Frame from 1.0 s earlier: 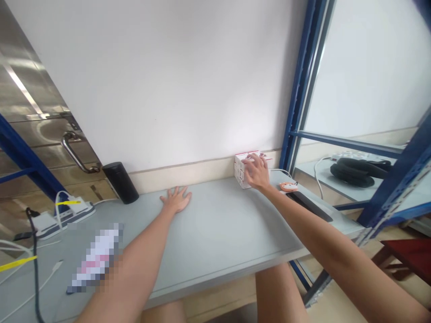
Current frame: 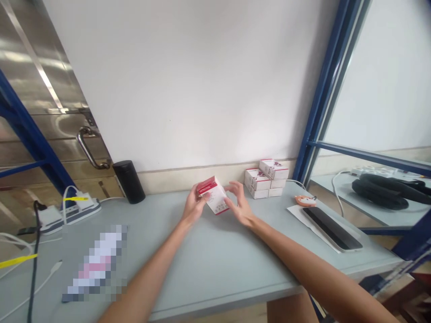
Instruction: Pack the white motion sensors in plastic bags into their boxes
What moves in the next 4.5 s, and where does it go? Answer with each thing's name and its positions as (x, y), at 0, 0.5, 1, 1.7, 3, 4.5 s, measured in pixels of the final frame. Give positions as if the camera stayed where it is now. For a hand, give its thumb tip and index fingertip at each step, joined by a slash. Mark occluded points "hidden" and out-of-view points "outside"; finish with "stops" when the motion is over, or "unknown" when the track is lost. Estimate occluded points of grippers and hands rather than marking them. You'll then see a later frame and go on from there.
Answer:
white and red sensor box: (213, 196) (228, 200) (220, 200) (213, 195) (213, 195) (219, 196)
small white mounting bracket: hidden hidden (227, 195) (226, 188) (232, 203) (232, 202)
left hand: (211, 193)/(208, 185) (224, 209)/(223, 190) (223, 207)/(221, 192) (215, 201)/(214, 198) (212, 202)/(213, 199) (215, 203)/(220, 189)
right hand: (224, 200)/(229, 186) (238, 182)/(236, 196) (227, 192)/(225, 188) (233, 188)/(232, 188) (238, 195)/(239, 199) (232, 192)/(230, 192)

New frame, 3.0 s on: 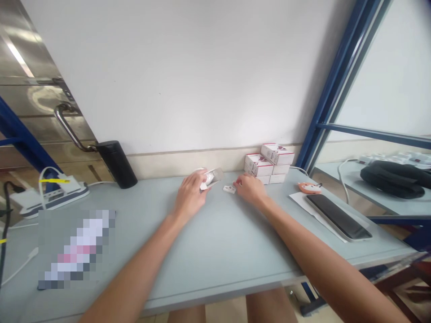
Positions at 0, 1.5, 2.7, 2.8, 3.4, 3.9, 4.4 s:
white and red sensor box: (209, 180) (215, 181) (187, 179) stops
white motion sensor: (209, 179) (217, 180) (228, 188) (229, 187) (213, 189) (219, 194) (214, 187)
clear plastic bag: hidden (219, 178) (229, 183) (230, 183) (214, 185) (246, 161) (231, 174)
left hand: (207, 187)/(208, 183) (210, 189)/(216, 173) (184, 172)/(176, 160) (192, 176)/(189, 168) (213, 180)/(219, 182) (217, 184)/(224, 186) (209, 177)/(220, 177)
right hand: (236, 181)/(237, 185) (229, 176)/(227, 177) (242, 170)/(244, 174) (243, 171)/(244, 174) (224, 172)/(222, 175) (258, 154)/(260, 154) (240, 170)/(239, 162)

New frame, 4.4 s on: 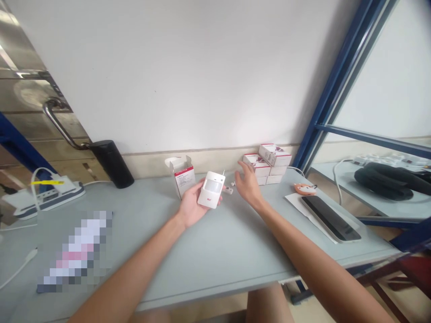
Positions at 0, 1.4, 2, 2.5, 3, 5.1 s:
white motion sensor: (211, 190) (222, 198) (217, 200) (217, 199) (211, 196) (214, 198)
left hand: (206, 180)/(218, 179) (214, 192)/(227, 189) (211, 195)/(222, 190) (211, 194)/(220, 187) (205, 191)/(215, 185) (210, 192)/(218, 189)

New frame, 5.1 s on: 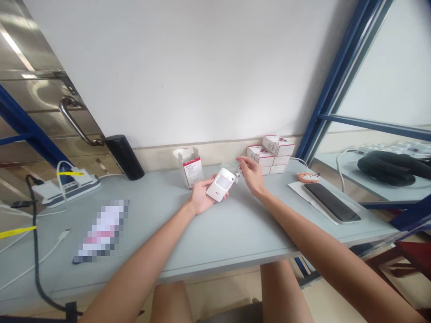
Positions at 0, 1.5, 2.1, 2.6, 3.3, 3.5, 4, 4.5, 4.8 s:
white motion sensor: (220, 185) (214, 179) (217, 180) (219, 180) (220, 180) (222, 177) (221, 177) (217, 176) (221, 176)
clear plastic bag: (230, 168) (235, 164) (228, 158) (225, 156) (225, 157) (226, 157) (222, 167) (218, 172) (221, 172)
left hand: (216, 179)/(223, 177) (209, 173)/(217, 172) (214, 174)/(220, 166) (216, 172)/(217, 162) (216, 172)/(217, 171) (218, 174)/(219, 170) (215, 173)/(216, 167) (220, 180)/(220, 171) (219, 182)/(221, 177)

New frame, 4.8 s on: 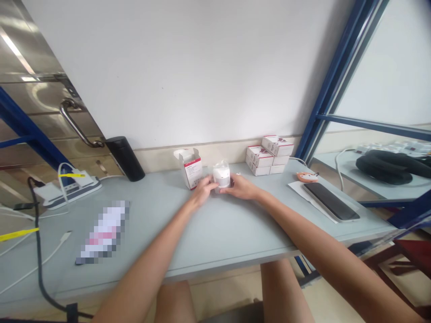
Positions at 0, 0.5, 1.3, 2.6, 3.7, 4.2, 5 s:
white and red sensor box: (193, 170) (193, 170) (193, 170) (193, 170) (193, 170) (201, 165) (218, 182)
white motion sensor: (222, 176) (218, 178) (220, 170) (221, 173) (213, 175) (224, 158) (216, 164)
clear plastic bag: (222, 172) (218, 176) (222, 171) (223, 173) (213, 173) (225, 155) (216, 161)
left hand: (220, 182)/(222, 177) (225, 182)/(219, 177) (222, 176)/(210, 160) (213, 169)/(211, 169) (207, 162)/(211, 169) (205, 171)/(192, 155) (221, 177)/(203, 153)
right hand: (219, 193)/(218, 181) (221, 192)/(219, 183) (234, 164)/(235, 165) (233, 164)/(235, 167) (216, 192)/(211, 171) (222, 177)/(222, 161) (226, 174)/(223, 161)

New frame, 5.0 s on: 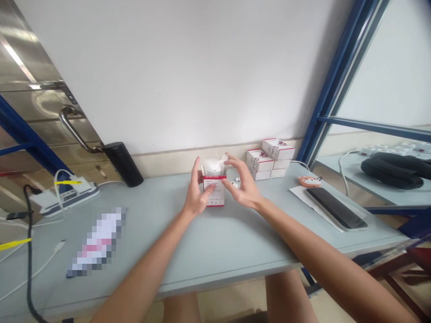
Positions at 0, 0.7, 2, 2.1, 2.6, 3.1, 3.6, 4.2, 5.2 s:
white and red sensor box: (215, 189) (210, 175) (212, 176) (212, 176) (215, 173) (212, 180) (217, 185) stops
small white mounting bracket: (236, 183) (236, 183) (214, 173) (215, 173) (220, 172) (213, 172) hidden hidden hidden
left hand: (219, 183)/(201, 159) (213, 185)/(202, 174) (209, 182)/(211, 171) (208, 183)/(214, 173) (210, 184)/(221, 176) (214, 182)/(202, 167) (218, 183)/(214, 173) stops
right hand: (224, 180)/(221, 167) (233, 176)/(229, 171) (240, 176)/(235, 171) (240, 181)/(238, 178) (230, 172)/(223, 170) (227, 177)/(225, 158) (225, 173)/(226, 161) (226, 174)/(227, 159) (231, 174)/(228, 168)

